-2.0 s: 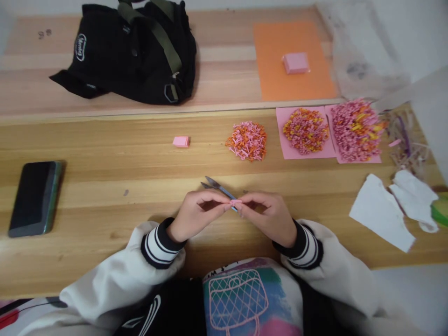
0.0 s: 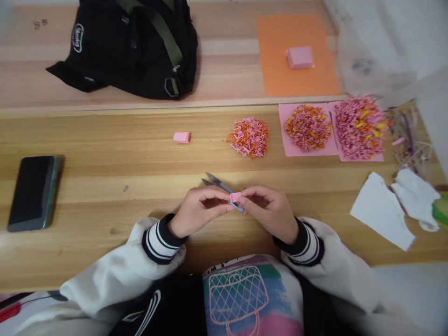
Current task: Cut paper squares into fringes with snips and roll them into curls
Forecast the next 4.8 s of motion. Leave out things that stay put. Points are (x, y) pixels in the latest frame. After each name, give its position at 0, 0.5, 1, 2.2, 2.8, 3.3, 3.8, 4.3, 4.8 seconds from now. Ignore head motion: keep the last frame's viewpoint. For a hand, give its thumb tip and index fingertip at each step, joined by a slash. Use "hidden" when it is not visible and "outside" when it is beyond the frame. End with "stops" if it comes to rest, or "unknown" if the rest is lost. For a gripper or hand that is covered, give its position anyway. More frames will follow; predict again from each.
small pink fringed paper piece: (235, 197) (236, 198) (235, 199) (234, 198) (232, 201) (231, 206) stops
left hand: (235, 209)/(235, 202) (234, 209)/(235, 204) (233, 209)/(231, 203) (232, 205)/(231, 203) (235, 208)/(235, 211) (235, 209)/(235, 219) (236, 210)/(230, 221) (236, 208)/(230, 219) (233, 204)/(227, 217)
right hand: (236, 199)/(234, 202) (237, 199)/(233, 200) (236, 203)/(233, 203) (235, 203)/(233, 205) (232, 206)/(237, 209) (230, 208)/(235, 213) (230, 210)/(231, 218) stops

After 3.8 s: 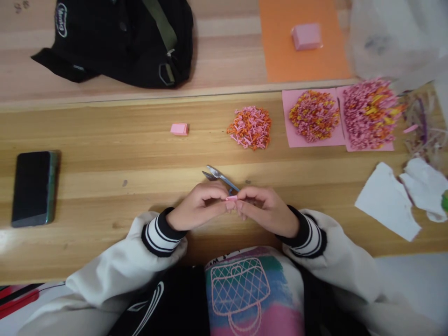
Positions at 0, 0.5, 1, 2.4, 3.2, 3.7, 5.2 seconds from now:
small pink fringed paper piece: (232, 201) (232, 203) (232, 201) (235, 202) (236, 187) (242, 186) (239, 188)
left hand: (237, 204)/(231, 214) (237, 201)/(231, 212) (234, 197)/(228, 211) (234, 203)/(238, 198) (238, 193)/(233, 192) (244, 191)/(243, 188) (241, 194)/(245, 190)
right hand: (231, 203)/(233, 211) (231, 205)/(231, 212) (233, 202)/(233, 210) (236, 202)/(240, 211) (237, 192)/(237, 199) (242, 190)/(243, 197) (244, 194)/(243, 200)

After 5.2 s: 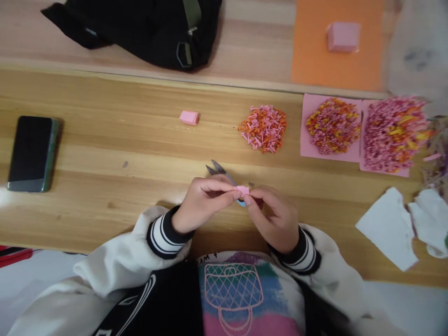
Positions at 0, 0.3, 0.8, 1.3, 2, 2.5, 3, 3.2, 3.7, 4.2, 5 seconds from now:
left hand: (243, 197)/(248, 194) (244, 198)/(250, 192) (244, 201)/(248, 198) (244, 204)/(246, 207) (243, 202)/(251, 200) (244, 197)/(248, 193) (245, 195)/(250, 195) (246, 198)/(250, 196) (247, 202)/(251, 195) stops

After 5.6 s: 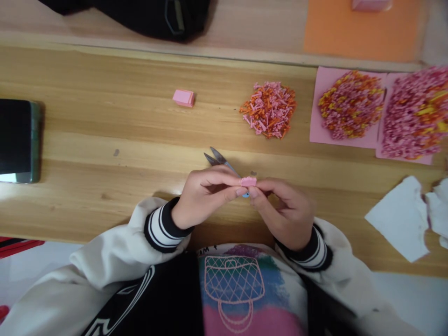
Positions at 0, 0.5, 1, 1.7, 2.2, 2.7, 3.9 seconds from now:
left hand: (247, 194)/(255, 187) (244, 191)/(256, 187) (245, 195)/(256, 189) (246, 189)/(256, 187) (247, 189)/(255, 187) (248, 191)/(253, 190) (249, 191)/(245, 185)
right hand: (251, 190)/(247, 195) (249, 192)/(248, 201) (251, 193)/(248, 202) (248, 193)/(246, 201) (247, 192)/(244, 200) (246, 194)/(243, 200) (248, 202)/(235, 187)

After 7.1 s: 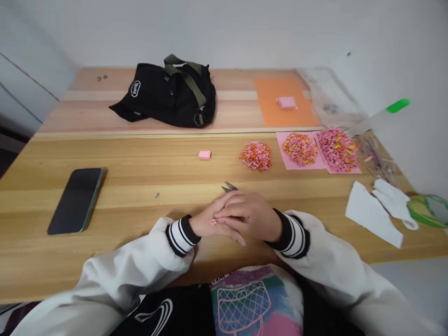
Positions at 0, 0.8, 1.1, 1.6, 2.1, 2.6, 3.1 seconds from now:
small pink fringed paper piece: (214, 222) (260, 148) hidden hidden hidden hidden hidden
left hand: (245, 250)/(251, 195) (247, 228)/(244, 219) (249, 218)/(247, 211) (240, 205)/(236, 206) (202, 170)/(201, 168) (205, 160)/(203, 149) (204, 157)/(203, 152)
right hand: (216, 219)/(213, 221) (261, 148)/(258, 149) (269, 138)/(262, 138) (250, 168)/(245, 173) (245, 176)/(242, 181) (222, 162)/(217, 158) (219, 156)/(217, 154)

